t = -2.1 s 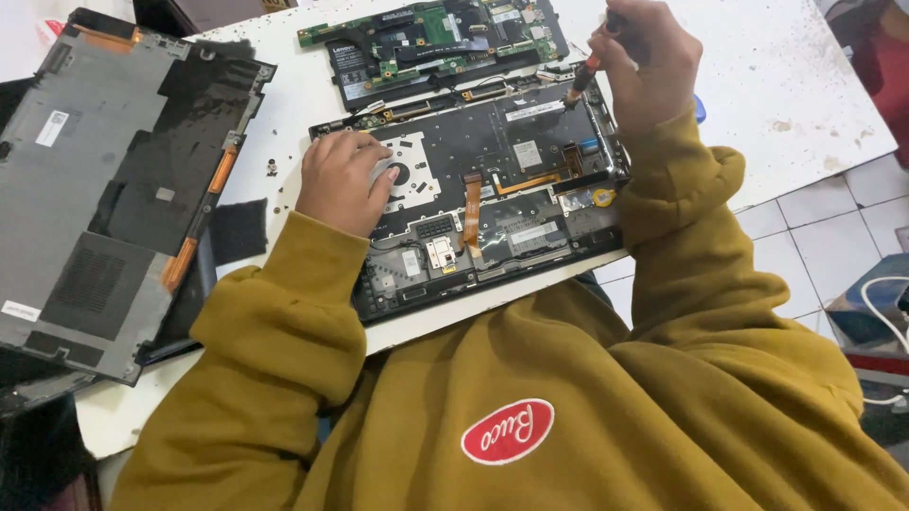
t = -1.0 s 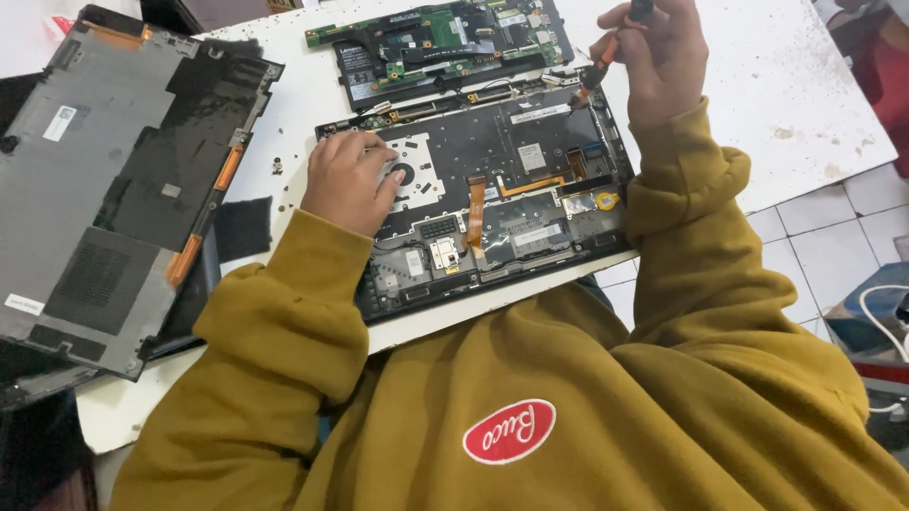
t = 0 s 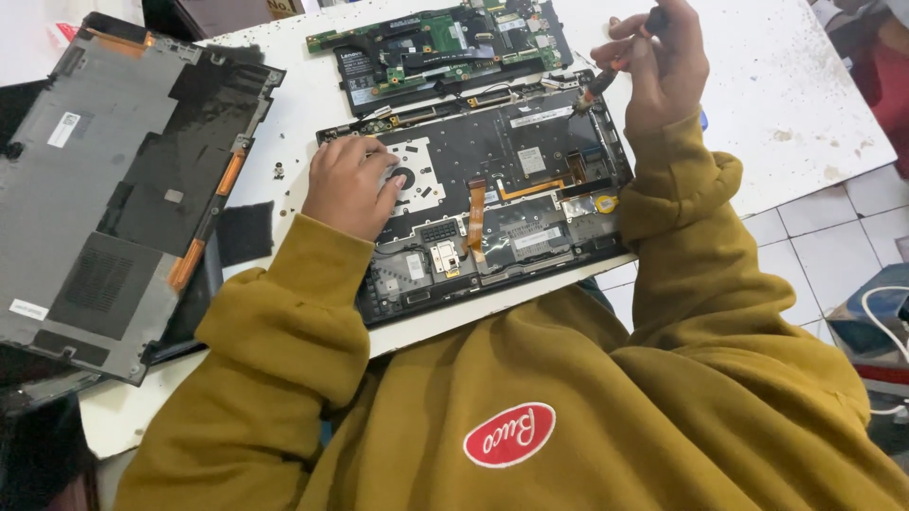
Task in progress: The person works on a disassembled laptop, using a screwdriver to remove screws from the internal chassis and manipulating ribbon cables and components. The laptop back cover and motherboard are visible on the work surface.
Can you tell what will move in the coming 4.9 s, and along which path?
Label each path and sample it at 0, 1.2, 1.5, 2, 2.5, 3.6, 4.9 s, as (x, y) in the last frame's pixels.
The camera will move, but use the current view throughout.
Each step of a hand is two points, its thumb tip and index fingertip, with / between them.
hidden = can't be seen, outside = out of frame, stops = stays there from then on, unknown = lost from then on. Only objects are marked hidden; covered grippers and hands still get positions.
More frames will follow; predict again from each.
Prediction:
orange and black screwdriver: (621, 60) (623, 54) (620, 58) (617, 56) (631, 58) (506, 88) (436, 169)
left hand: (400, 177)/(394, 162) (400, 177)/(395, 162) (399, 177)/(395, 162) (400, 177)/(395, 162) (401, 175)/(397, 160) (437, 177)/(436, 175) (427, 169)/(447, 179)
right hand: (642, 37)/outside (632, 41)/outside (632, 43)/outside (634, 46)/outside (648, 33)/outside (522, 58)/(540, 11) (440, 176)/(444, 167)

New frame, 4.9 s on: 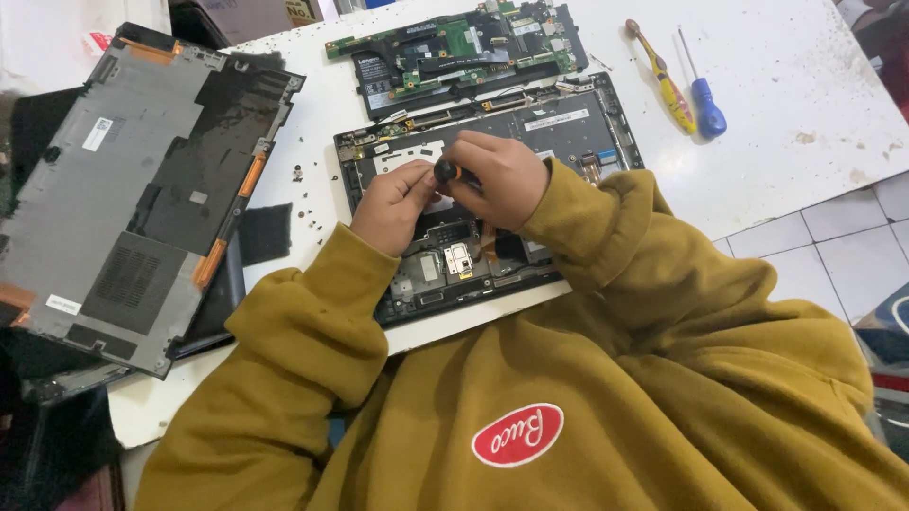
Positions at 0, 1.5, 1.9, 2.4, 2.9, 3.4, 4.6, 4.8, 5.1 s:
orange and black screwdriver: (446, 172) (659, 52) (664, 45) (612, 62) (588, 72) (578, 80) stops
left hand: (437, 171)/(457, 181) (416, 162)/(429, 156) (418, 164)/(430, 156) (435, 184)/(436, 173) (436, 187)/(436, 173) stops
right hand: (450, 179)/(454, 169) (664, 63)/(651, 68) (654, 26)/(661, 24) (618, 36)/(638, 9) (587, 53)/(610, 8) (573, 67)/(591, 25) (589, 51)/(575, 21) (577, 52)/(589, 19) (574, 63)/(586, 10)

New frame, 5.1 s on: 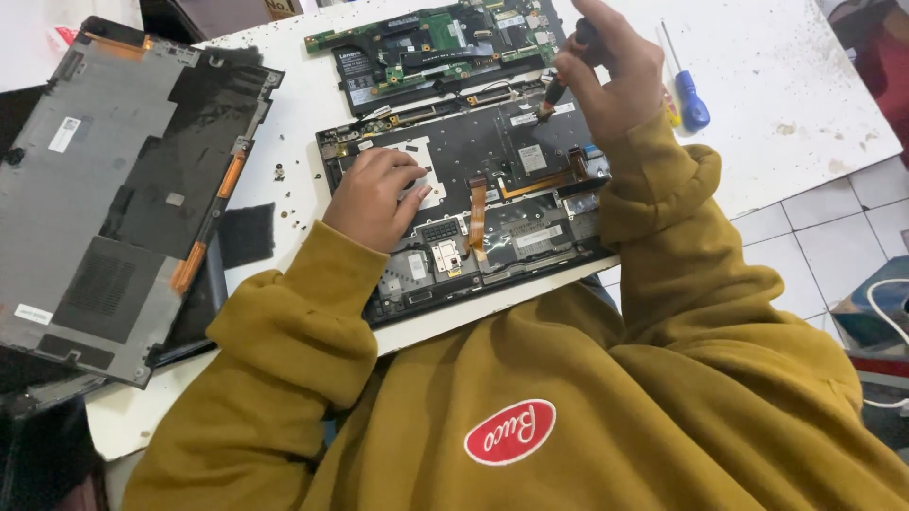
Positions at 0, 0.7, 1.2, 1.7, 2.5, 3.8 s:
right hand: (562, 55)/(573, 1) (580, 39)/outside (584, 43)/(573, 7) (583, 52)/(577, 32) (559, 61)/(565, 15) (575, 49)/(577, 16)

